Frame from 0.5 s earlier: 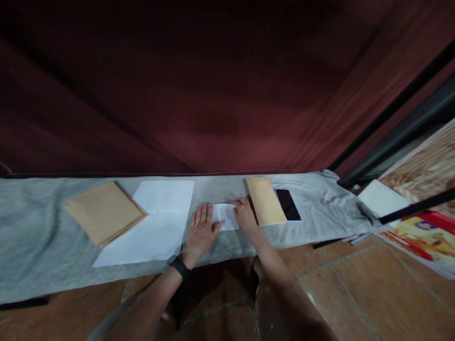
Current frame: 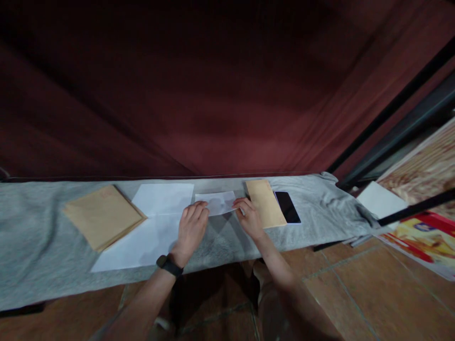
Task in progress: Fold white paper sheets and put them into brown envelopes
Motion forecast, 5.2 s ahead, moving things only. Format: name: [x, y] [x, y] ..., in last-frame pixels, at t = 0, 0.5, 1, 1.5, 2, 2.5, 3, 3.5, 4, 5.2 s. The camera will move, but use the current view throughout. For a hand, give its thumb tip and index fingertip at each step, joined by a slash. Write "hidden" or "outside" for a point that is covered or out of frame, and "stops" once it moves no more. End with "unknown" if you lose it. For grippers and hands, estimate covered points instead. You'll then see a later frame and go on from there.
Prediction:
folded white paper sheet: [215, 204] [219, 216] [219, 216] [222, 218] [220, 218] [222, 216] [217, 211] [221, 205] [225, 210] [223, 211]
left hand: [205, 216]/[210, 214] [207, 232]/[218, 218] [221, 223]/[220, 209] [220, 222]/[211, 208] [220, 222]/[210, 209] [213, 217]/[205, 202] [205, 207]/[202, 205] [220, 216]/[217, 213] [220, 220]/[216, 224] [211, 221]/[217, 220]
right hand: [238, 209]/[230, 209] [227, 216]/[221, 209] [221, 223]/[219, 210] [230, 220]/[233, 207] [231, 211]/[228, 203] [236, 209]/[232, 210] [233, 209]/[233, 210] [229, 207]/[227, 208] [233, 207]/[234, 205] [236, 202]/[233, 203]

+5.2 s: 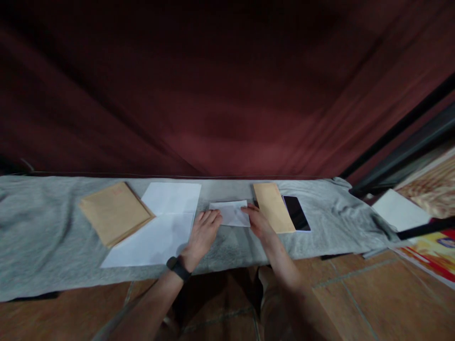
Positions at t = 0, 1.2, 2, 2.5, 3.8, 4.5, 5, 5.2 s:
left hand: [217, 223]/[224, 223] [233, 226]/[231, 211] [232, 226]/[227, 212] [223, 227]/[222, 213] [219, 235]/[212, 220] [226, 229]/[225, 213] [222, 230]/[219, 215] [218, 233]/[213, 217]
right hand: [243, 205]/[240, 206] [244, 216]/[244, 204] [242, 218]/[238, 211] [228, 221]/[227, 212] [233, 225]/[240, 211] [238, 224]/[241, 212] [232, 226]/[233, 213] [236, 226]/[241, 213]

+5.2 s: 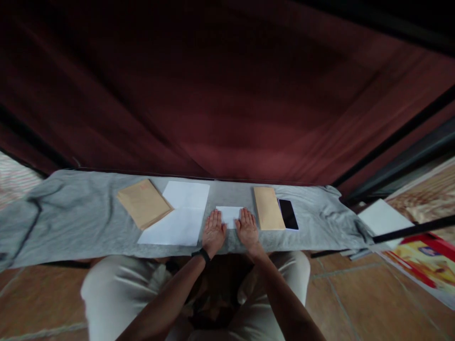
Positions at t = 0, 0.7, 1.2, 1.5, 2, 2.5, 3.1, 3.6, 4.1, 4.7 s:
left hand: [223, 226]/[219, 213] [223, 226]/[219, 214] [216, 230]/[216, 218] [227, 236]/[226, 223] [223, 236]/[224, 225] [219, 227]/[226, 225] [219, 212]/[217, 215] [215, 213]/[216, 207] [228, 224]/[223, 213] [224, 226]/[220, 214]
right hand: [238, 221]/[243, 211] [234, 226]/[235, 215] [235, 226]/[235, 215] [235, 223]/[235, 213] [231, 229]/[231, 218] [238, 224]/[231, 220] [217, 211]/[211, 203] [227, 224]/[229, 214] [230, 224]/[230, 213] [232, 221]/[232, 211]

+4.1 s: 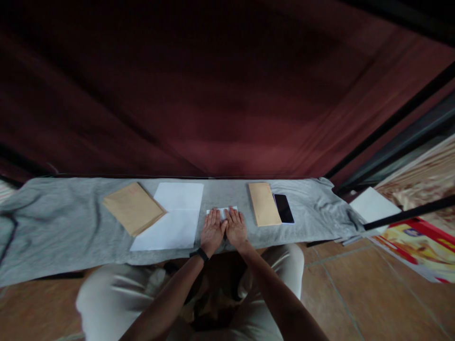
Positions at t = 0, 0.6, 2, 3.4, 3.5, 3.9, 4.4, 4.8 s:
folded white paper sheet: [222, 218] [221, 219] [221, 220] [225, 218] [225, 218] [228, 216] [227, 227] [227, 223]
left hand: [224, 223]/[218, 212] [220, 226]/[215, 213] [218, 236]/[212, 222] [219, 226]/[212, 214] [216, 225]/[209, 212] [211, 224]/[218, 219] [217, 241]/[223, 229] [222, 239]/[225, 226]
right hand: [226, 223]/[225, 212] [227, 220]/[227, 209] [228, 222]/[230, 211] [235, 216]/[234, 215] [234, 216]/[233, 217] [243, 219]/[237, 215] [244, 227]/[236, 224] [225, 229]/[223, 221]

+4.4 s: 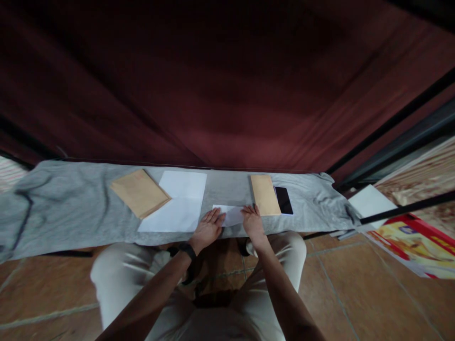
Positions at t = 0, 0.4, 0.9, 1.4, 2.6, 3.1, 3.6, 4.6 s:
brown envelope: [140, 193] [140, 193] [140, 193] [140, 193] [140, 193] [139, 196] [137, 200] [195, 211]
left hand: [219, 227]/[225, 216] [223, 226]/[227, 214] [225, 224]/[227, 211] [227, 227]/[225, 212] [181, 205]/[171, 195] unknown
right hand: [245, 216]/[238, 213] [227, 216]/[225, 209] [233, 219]/[235, 208] [234, 220]/[235, 209] [236, 219]/[240, 207] [236, 219]/[241, 208] [237, 219]/[240, 208] [212, 221]/[210, 218]

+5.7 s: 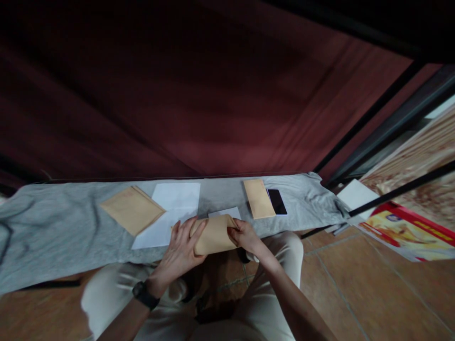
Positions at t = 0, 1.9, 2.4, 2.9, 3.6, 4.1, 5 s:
brown envelope: [208, 236] [211, 264] [185, 235] [185, 228] [183, 228] [183, 228] [195, 225]
left hand: [201, 249]/[205, 222] [204, 276]/[222, 254] [184, 246]/[183, 222] [186, 240]/[187, 215] [187, 242]/[188, 214] [188, 242]/[188, 213] [195, 240]/[197, 212]

